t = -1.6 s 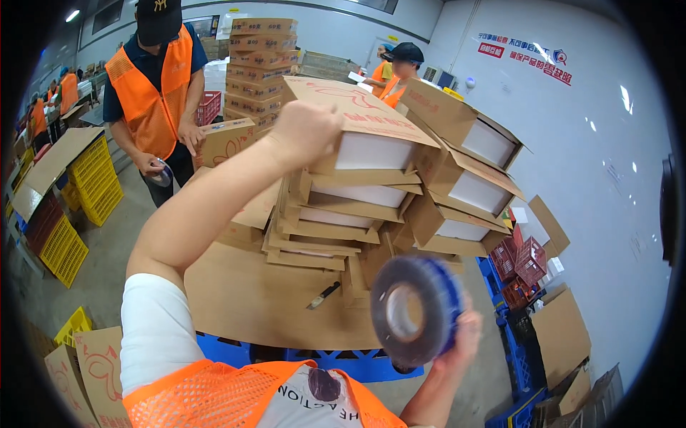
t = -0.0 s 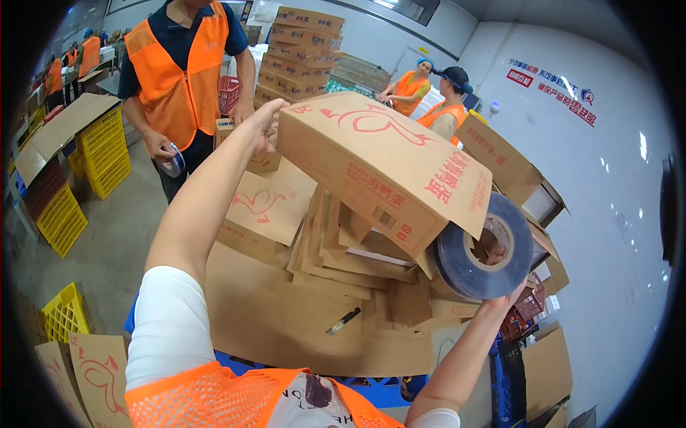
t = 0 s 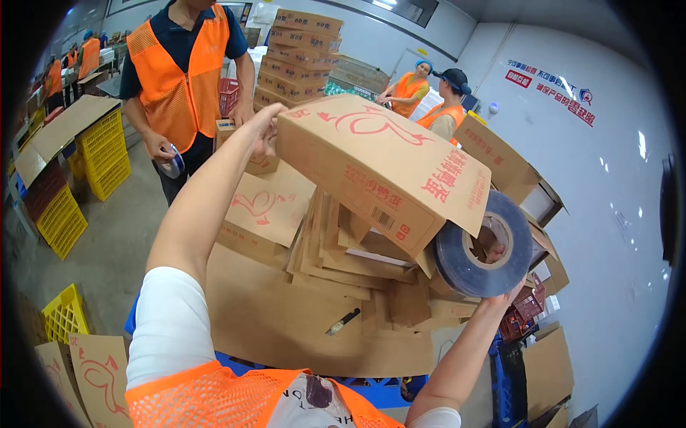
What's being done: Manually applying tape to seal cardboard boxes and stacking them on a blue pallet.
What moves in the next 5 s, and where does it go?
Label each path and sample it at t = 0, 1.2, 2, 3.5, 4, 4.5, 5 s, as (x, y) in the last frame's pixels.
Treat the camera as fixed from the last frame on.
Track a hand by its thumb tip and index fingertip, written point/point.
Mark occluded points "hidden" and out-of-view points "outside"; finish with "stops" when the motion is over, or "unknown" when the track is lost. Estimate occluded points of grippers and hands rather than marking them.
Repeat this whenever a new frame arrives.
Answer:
blue-printed packing tape roll: (483, 244) (314, 324) (372, 325) (338, 278) (308, 316) (403, 331) (399, 381)
cardboard box with red duck print: (381, 173) (269, 250) (284, 268) (301, 306) (265, 325) (276, 343) (286, 367)
left hand: (286, 112)/(291, 121) (234, 282)/(232, 276) (323, 239)/(309, 230) (272, 353)/(289, 357) (244, 303)/(247, 268) (219, 345)/(210, 316) (242, 380)/(244, 353)
right hand: (524, 253)/(517, 240) (352, 303)/(348, 299) (430, 327)/(428, 321) (393, 246)/(388, 246) (377, 305)/(372, 296) (483, 332)/(479, 323) (471, 380)/(467, 377)

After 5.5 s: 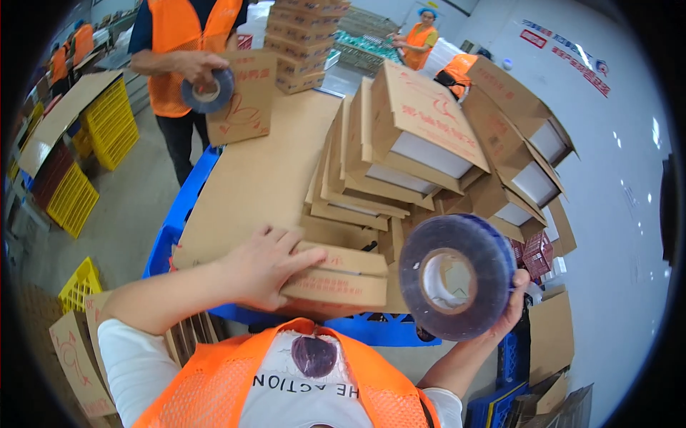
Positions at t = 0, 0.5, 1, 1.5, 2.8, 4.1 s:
blue-printed packing tape roll: (457, 277) (462, 259) (379, 244) (316, 227) (286, 213) (333, 231)
cardboard box with red duck print: (327, 282) (266, 233) (304, 265) (269, 269) (240, 282) (240, 282)
left hand: (285, 298)/(316, 254) (230, 255)/(240, 202) (276, 276)/(300, 234) (268, 275)/(261, 216) (233, 208)/(239, 227) (207, 227)/(209, 246)
right hand: (516, 290)/(513, 280) (523, 269)/(517, 255) (453, 223)/(443, 224) (336, 190)/(326, 192) (305, 185)/(303, 159) (382, 218)/(359, 190)

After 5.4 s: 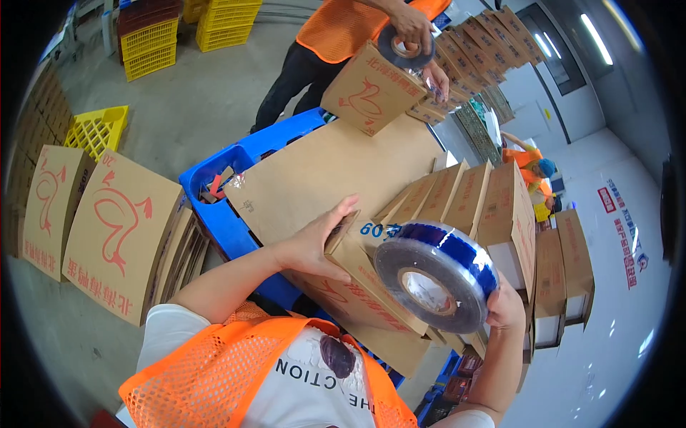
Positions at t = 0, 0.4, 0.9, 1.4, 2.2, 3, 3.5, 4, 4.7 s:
blue-printed packing tape roll: (434, 277) (459, 307) (477, 331) (451, 344) (419, 341) (413, 339) (416, 341) (472, 317) (454, 304)
cardboard box with red duck print: (362, 276) (398, 287) (431, 305) (429, 308) (424, 306) (423, 295) (457, 314) (454, 303) (375, 262)
left hand: (347, 280)/(355, 198) (340, 276)/(386, 201) (345, 289)/(398, 225) (339, 293)/(385, 226) (374, 325)/(425, 291) (390, 356)/(421, 328) (399, 337)/(447, 300) (375, 288)/(412, 215) (315, 223)/(324, 184)
right hand: (495, 308)/(458, 257) (503, 339)/(476, 285) (507, 325)/(481, 312) (457, 331)/(448, 332) (419, 324)/(407, 324) (414, 319)/(402, 318) (419, 353)/(410, 320) (490, 354)/(479, 299) (467, 326)/(455, 274)

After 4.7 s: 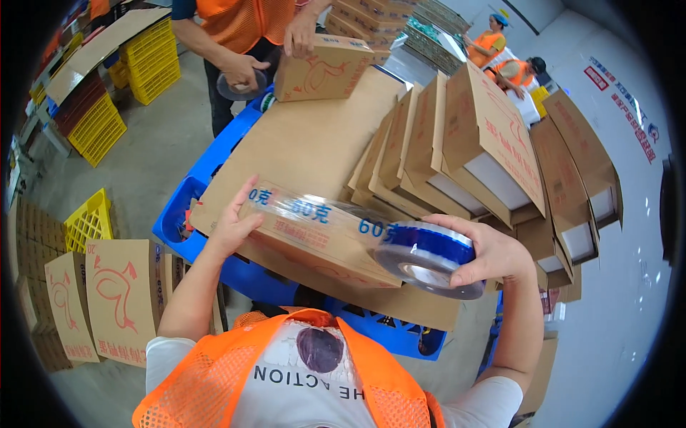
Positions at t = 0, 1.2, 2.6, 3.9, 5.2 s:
blue-printed packing tape roll: (429, 259) (477, 293) (407, 282) (436, 227) (409, 275)
cardboard box with red duck print: (316, 241) (341, 255) (313, 245) (320, 232) (346, 234)
left hand: (261, 220)/(258, 178) (402, 264)/(402, 262) (356, 291)/(399, 254) (273, 240)/(293, 150) (297, 252)/(314, 175)
right hand: (449, 286)/(426, 219) (455, 310)/(447, 277) (395, 295)/(381, 268) (481, 255)/(444, 191) (404, 255)/(397, 257)

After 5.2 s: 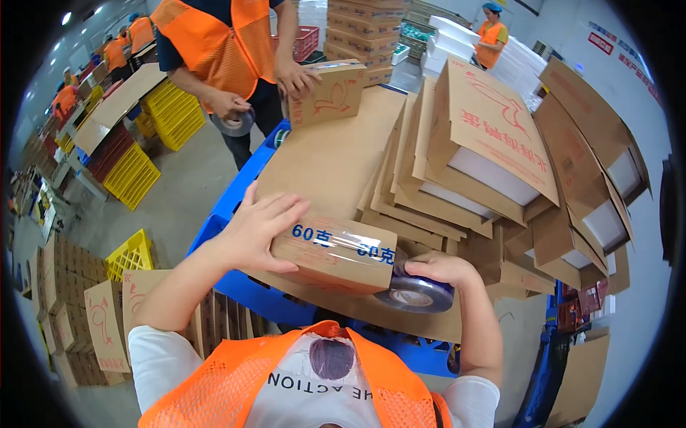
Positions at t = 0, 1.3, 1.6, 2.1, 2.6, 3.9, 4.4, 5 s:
blue-printed packing tape roll: (416, 289) (427, 250) (336, 231) (378, 256) (429, 286) (373, 331) stops
cardboard box with red duck print: (332, 253) (347, 248) (317, 255) (306, 256) (313, 256) (312, 238) stops
left hand: (288, 273)/(294, 201) (301, 268)/(286, 185) (265, 256)/(252, 203) (251, 244)/(243, 212) (254, 240)/(247, 208) (333, 278)/(331, 243) (349, 336)/(342, 317) (361, 316)/(362, 308)
right hand: (405, 268)/(405, 271) (474, 281)/(439, 221) (364, 235)/(345, 198) (379, 280)/(364, 223) (410, 274)/(419, 267) (367, 306)/(362, 298) (359, 324)/(356, 301) (407, 267)/(404, 262)

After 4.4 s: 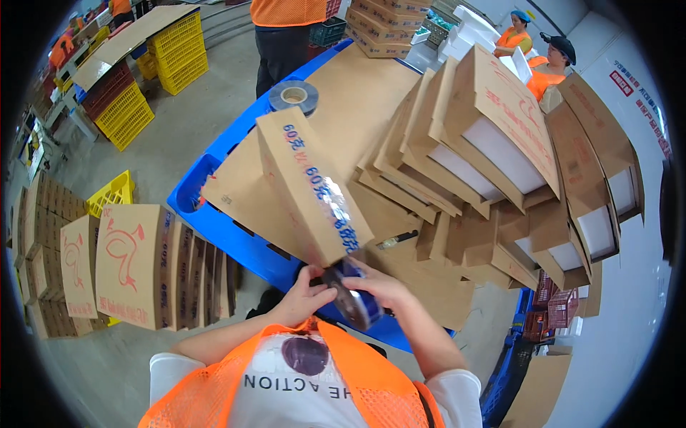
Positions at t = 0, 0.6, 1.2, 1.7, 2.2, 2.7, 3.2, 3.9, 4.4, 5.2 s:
blue-printed packing tape roll: (353, 293) (353, 293) (347, 287) (353, 300) (322, 316) (246, 323) (150, 380) outside (119, 378) (407, 293)
cardboard box with red duck print: (311, 187) (311, 187) (311, 187) (311, 187) (311, 187) (291, 192) (191, 203) (69, 257) (41, 314) hidden
small black-handled knife: (398, 239) (389, 234) (365, 260) (381, 247) stops
left hand: (331, 295)/(324, 275) (345, 276)/(346, 268) (341, 268)/(346, 267) (354, 289)/(359, 283) (312, 309)/(317, 301) (239, 319)/(243, 308) (151, 382)/(149, 372) outside (128, 391)/(126, 381) (401, 279)/(420, 250)
right hand: (343, 283)/(340, 260) (391, 237)/(389, 231) (385, 257)/(377, 253) (383, 236)/(375, 231) (359, 241)/(353, 234) (297, 181)/(309, 135) (208, 149)/(188, 72) (74, 236)/(85, 223) (130, 364)/(114, 323) (402, 293)/(402, 276)

